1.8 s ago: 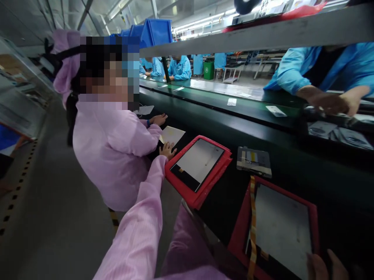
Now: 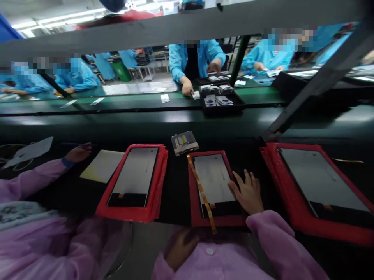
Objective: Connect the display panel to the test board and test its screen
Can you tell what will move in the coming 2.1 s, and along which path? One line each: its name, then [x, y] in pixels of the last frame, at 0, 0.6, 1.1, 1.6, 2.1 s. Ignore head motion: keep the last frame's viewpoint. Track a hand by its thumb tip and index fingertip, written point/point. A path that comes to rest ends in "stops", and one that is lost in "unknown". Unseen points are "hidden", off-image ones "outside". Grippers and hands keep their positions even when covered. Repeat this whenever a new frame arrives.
right hand: [231, 180]/[233, 172] [218, 152]/[219, 145] [215, 148]/[213, 143] [191, 158]/[187, 155] [172, 175]/[164, 173]

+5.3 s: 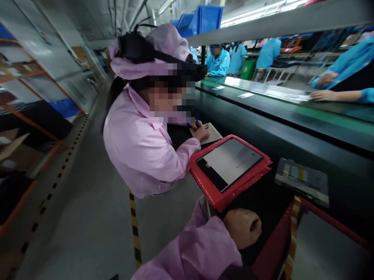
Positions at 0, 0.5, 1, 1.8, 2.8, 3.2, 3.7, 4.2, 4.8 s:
blue pen: hidden hidden outside outside [256, 196] stops
left hand: [259, 225]/[260, 227] [258, 223]/[260, 225] [255, 220]/[257, 225] [256, 219]/[254, 222] [250, 212]/[248, 205] [244, 210]/[249, 201] [247, 212]/[252, 207] stops

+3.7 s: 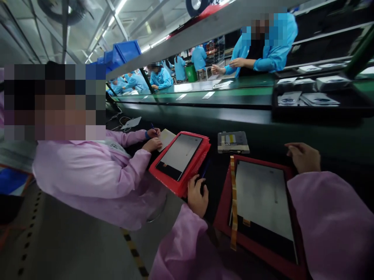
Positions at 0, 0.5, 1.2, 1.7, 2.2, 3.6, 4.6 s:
small white sticker: hidden hidden hidden hidden hidden [242, 178] [303, 180]
left hand: [203, 186]/[205, 180] [203, 186]/[206, 181] [203, 186]/[206, 181] [201, 184]/[203, 179] [180, 179]/[182, 172] [237, 197]/[237, 173] [237, 200]/[234, 189]
right hand: [291, 147]/[285, 147] [288, 147]/[283, 147] [287, 147]/[282, 146] [287, 147]/[282, 145] [288, 148]/[282, 146] [247, 179]/[243, 184] [290, 186]/[298, 183]

